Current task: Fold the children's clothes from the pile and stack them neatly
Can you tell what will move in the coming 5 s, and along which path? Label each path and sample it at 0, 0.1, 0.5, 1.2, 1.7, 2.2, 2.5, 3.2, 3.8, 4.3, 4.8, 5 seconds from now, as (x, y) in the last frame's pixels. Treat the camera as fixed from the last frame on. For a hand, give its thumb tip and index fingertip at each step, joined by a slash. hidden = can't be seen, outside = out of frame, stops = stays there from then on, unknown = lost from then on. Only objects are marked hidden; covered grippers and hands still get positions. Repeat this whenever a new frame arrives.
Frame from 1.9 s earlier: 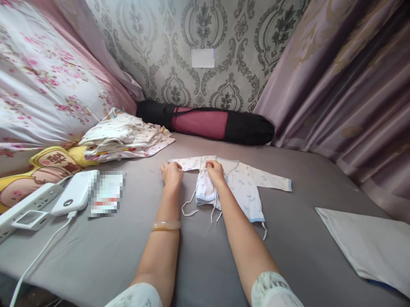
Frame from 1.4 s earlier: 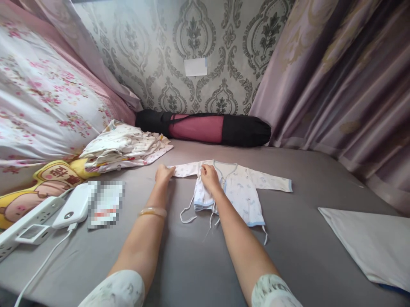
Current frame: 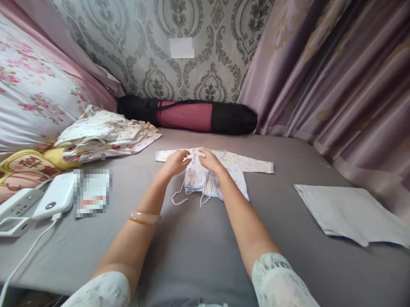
left hand: (188, 159)/(188, 156) (188, 168)/(188, 168) (188, 192)/(182, 192) (189, 187)/(186, 185) (181, 188)/(181, 186) (204, 186)/(202, 183) (205, 183)/(203, 183) (204, 183)/(205, 185) (213, 184)/(214, 188) (199, 177)/(201, 174) (182, 184)/(181, 183) (180, 184)/(180, 182)
right hand: (201, 157)/(197, 152) (210, 159)/(205, 159) (241, 178)/(239, 180) (246, 199)/(243, 189) (251, 200)/(246, 194) (228, 175)/(226, 178) (214, 173)/(216, 172) (219, 169)/(218, 171) (217, 163)/(218, 164) (215, 165)/(216, 165) (213, 168)/(212, 168) (213, 168)/(212, 169)

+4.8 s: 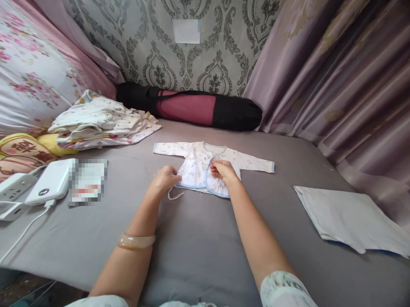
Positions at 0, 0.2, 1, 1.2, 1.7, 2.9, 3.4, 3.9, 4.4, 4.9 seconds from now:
left hand: (179, 178)/(178, 177) (177, 178)/(177, 176) (199, 184)/(195, 173) (200, 181)/(194, 176) (204, 183)/(197, 167) (209, 181)/(205, 181) (202, 177)/(203, 179) (203, 180)/(203, 175) (209, 182)/(210, 174) (207, 180)/(209, 174)
right hand: (212, 164)/(211, 164) (212, 164)/(211, 165) (216, 155)/(217, 153) (215, 152)/(214, 149) (194, 152)/(197, 145) (219, 157)/(218, 156) (221, 154)/(219, 151) (214, 158)/(215, 158) (219, 169)/(223, 160) (218, 194)/(212, 180)

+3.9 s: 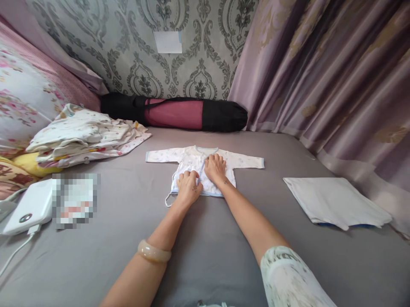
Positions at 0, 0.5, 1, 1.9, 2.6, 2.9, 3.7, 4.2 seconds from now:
left hand: (199, 183)/(199, 178) (205, 184)/(205, 177) (203, 183)/(204, 177) (206, 187)/(210, 174) (167, 199)/(163, 201) (147, 185)/(146, 187) (180, 174)/(177, 173) (183, 179)/(176, 185)
right hand: (207, 160)/(208, 160) (213, 171)/(217, 162) (215, 195)/(208, 182) (208, 183)/(207, 171) (206, 186)/(205, 175) unknown

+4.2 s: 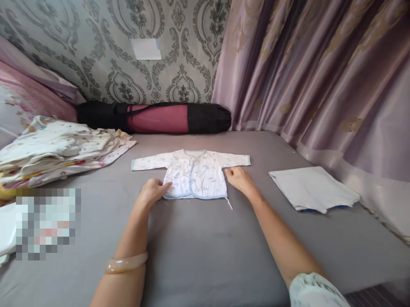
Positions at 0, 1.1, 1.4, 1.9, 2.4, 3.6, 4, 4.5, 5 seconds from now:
left hand: (172, 184)/(164, 191) (171, 198)/(160, 200) (168, 191)/(156, 199) (193, 170)/(193, 165) (194, 170)/(192, 160) (201, 164)/(199, 162) (216, 164)/(216, 158) (220, 166)/(217, 157) (221, 167)/(217, 158)
right hand: (225, 172)/(227, 179) (223, 196)/(232, 196) (221, 192)/(231, 196) (207, 160)/(204, 156) (196, 162)/(199, 156) (242, 156)/(244, 151) (244, 159)/(248, 156) unknown

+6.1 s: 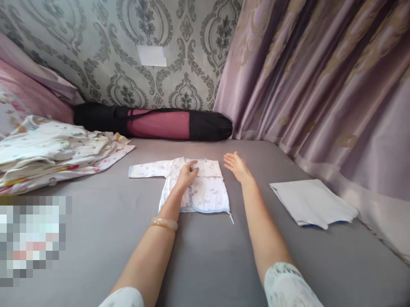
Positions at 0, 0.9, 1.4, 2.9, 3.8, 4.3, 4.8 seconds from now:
left hand: (196, 169)/(197, 162) (192, 171)/(198, 161) (191, 170)/(194, 163) (141, 170)/(129, 171) (135, 159)/(134, 158) (150, 149)/(150, 149) (185, 154)/(185, 156)
right hand: (236, 152)/(225, 153) (204, 170)/(210, 162) (205, 170)/(211, 162) (185, 172)/(187, 165) (172, 167)/(174, 166) (172, 169)/(172, 161) (200, 161)/(197, 161)

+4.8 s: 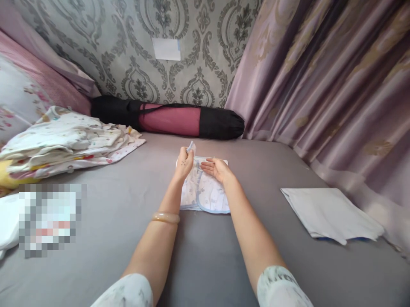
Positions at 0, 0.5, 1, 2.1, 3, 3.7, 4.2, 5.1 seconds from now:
left hand: (194, 152)/(194, 154) (176, 157)/(180, 153) (187, 166)/(188, 159) (198, 168)/(198, 161) (193, 163)/(188, 157) (194, 164)/(186, 157) (200, 168)/(197, 160) (199, 196)/(199, 182)
right hand: (209, 160)/(205, 159) (207, 163)/(206, 162) (213, 166)/(211, 162) (201, 169)/(200, 162) (210, 165)/(213, 158) (212, 165)/(217, 159) (204, 168)/(204, 162) (203, 194)/(202, 181)

